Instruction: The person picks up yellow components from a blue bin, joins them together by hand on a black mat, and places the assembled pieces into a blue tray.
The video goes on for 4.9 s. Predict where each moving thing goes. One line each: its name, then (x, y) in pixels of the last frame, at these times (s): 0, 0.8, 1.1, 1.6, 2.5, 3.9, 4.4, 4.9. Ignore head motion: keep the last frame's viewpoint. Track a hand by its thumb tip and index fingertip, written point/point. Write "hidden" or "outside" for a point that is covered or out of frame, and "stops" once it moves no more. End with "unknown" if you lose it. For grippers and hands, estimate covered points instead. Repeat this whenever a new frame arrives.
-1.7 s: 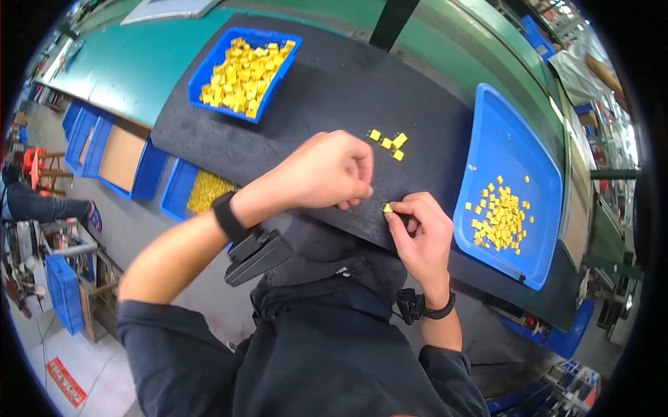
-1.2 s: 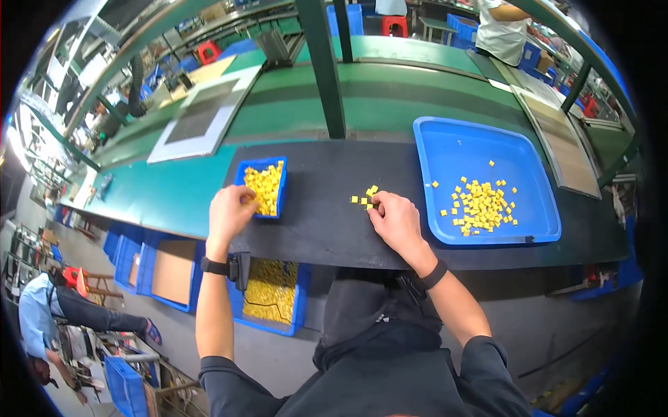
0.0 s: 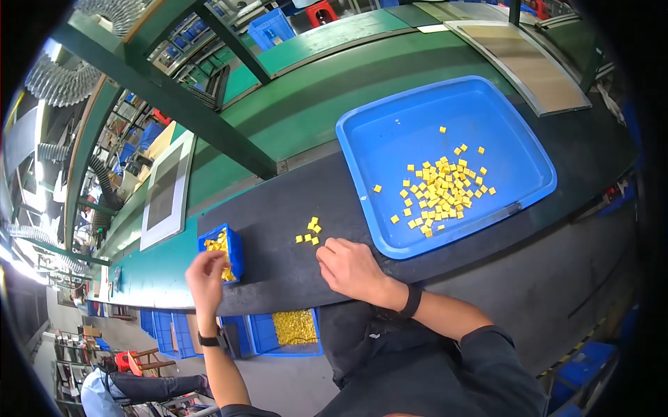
small yellow square component: hidden (329, 278) (333, 279) (339, 278) (339, 270) stops
left hand: (225, 261)/(226, 256) (325, 288)/(326, 280) (329, 287)/(325, 276) (333, 286)/(327, 275) (332, 278)/(328, 270) (334, 280)/(329, 273) (326, 274)/(322, 268) (330, 267)/(323, 280)
right hand: (322, 263)/(324, 260) (336, 280)/(329, 272) (340, 282)/(333, 272) (346, 282)/(340, 273) (346, 271)/(339, 264) (346, 272)/(339, 263) (345, 270)/(337, 262) (343, 267)/(337, 261)

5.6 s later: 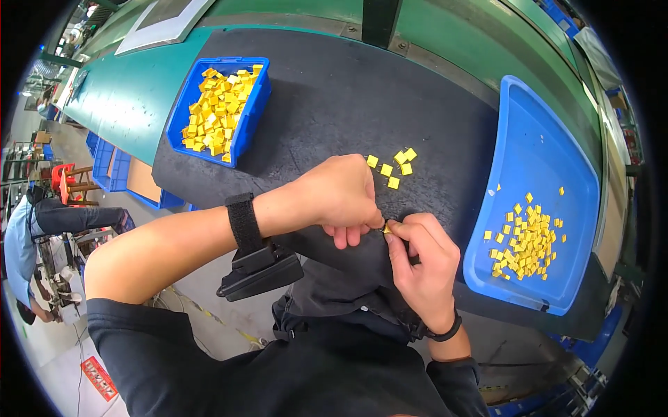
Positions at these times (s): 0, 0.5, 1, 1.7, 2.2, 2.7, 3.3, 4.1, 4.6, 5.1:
left hand: (376, 223)/(360, 231) (377, 218)/(361, 229) (366, 241)/(373, 233) (371, 231)/(375, 226) (371, 233)/(375, 228) (372, 234)/(377, 229) (373, 232)/(376, 231) (374, 223)/(357, 223) stops

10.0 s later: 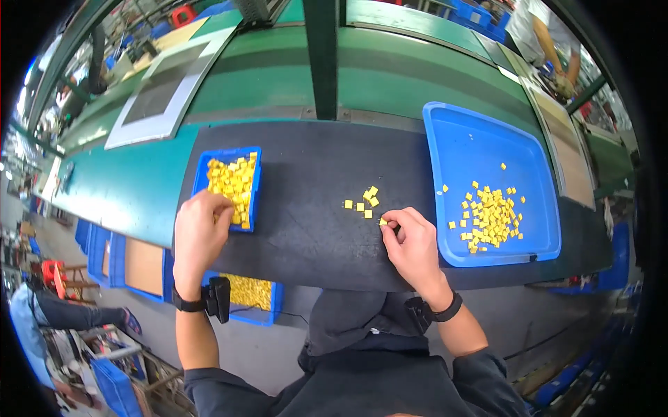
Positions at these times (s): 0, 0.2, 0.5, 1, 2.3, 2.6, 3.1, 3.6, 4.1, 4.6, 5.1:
small yellow square component: hidden hidden hidden (353, 247) (359, 257) (361, 259) (364, 261) (365, 261) stops
left hand: (227, 210)/(225, 210) (230, 206)/(229, 206) (231, 204)/(228, 202) (345, 248)/(351, 237) (349, 261)/(349, 253) (349, 268)/(351, 257) (352, 270)/(355, 261) (348, 263)/(349, 254) (357, 254)/(342, 253) (357, 255)/(346, 232) (359, 256)/(348, 232)
right hand: (385, 226)/(385, 217) (385, 223)/(384, 210) (385, 236)/(384, 222) (365, 266)/(367, 251) (363, 262)/(364, 250) (367, 263)/(366, 252) (370, 265)/(366, 254) (371, 264)/(367, 254) stops

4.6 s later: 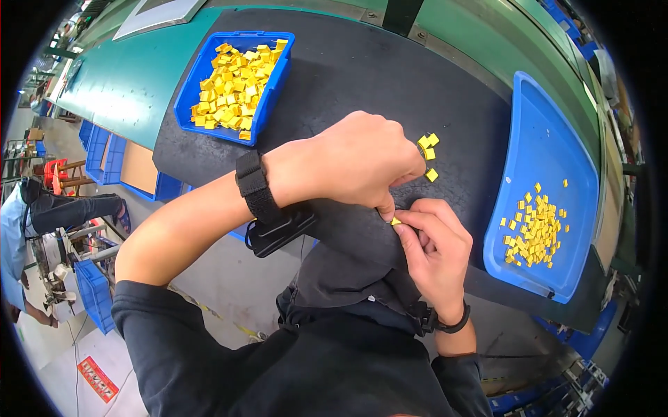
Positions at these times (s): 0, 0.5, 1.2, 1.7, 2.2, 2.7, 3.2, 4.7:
left hand: (383, 212)/(380, 179) (386, 214)/(383, 180) (384, 215)/(351, 240) (387, 216)/(358, 242) (388, 217)/(362, 242) (390, 216)/(365, 237) stops

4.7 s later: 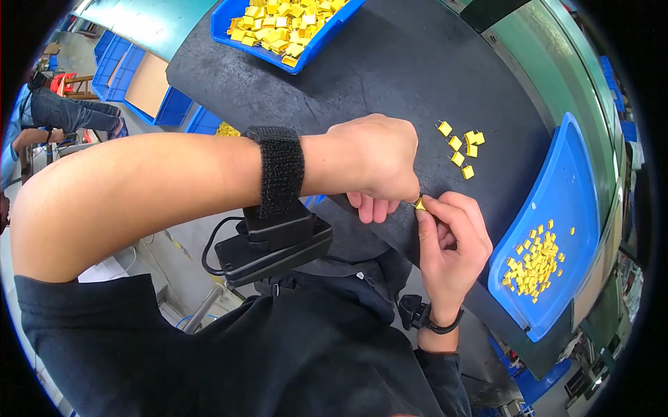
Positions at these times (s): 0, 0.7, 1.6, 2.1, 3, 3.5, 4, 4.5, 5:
small yellow square component: (420, 205) (418, 205) (420, 204) (421, 204) (419, 205) (421, 205) (422, 206) (459, 180) (468, 179)
left hand: (410, 197)/(383, 208) (410, 194)/(386, 207) (407, 202)/(381, 208) (395, 197)/(377, 210) (401, 197)/(374, 208) (407, 199)/(382, 205) (266, 1)/(250, 14) (285, 45)/(279, 40) (271, 38)/(269, 38)
right hand: (422, 212)/(428, 202) (424, 210)/(430, 200) (423, 212)/(429, 200) (422, 215)/(428, 203) (423, 215)/(429, 203) (426, 210)/(431, 200) (423, 210)/(427, 202) (452, 185)/(460, 176) (438, 210)/(445, 204)

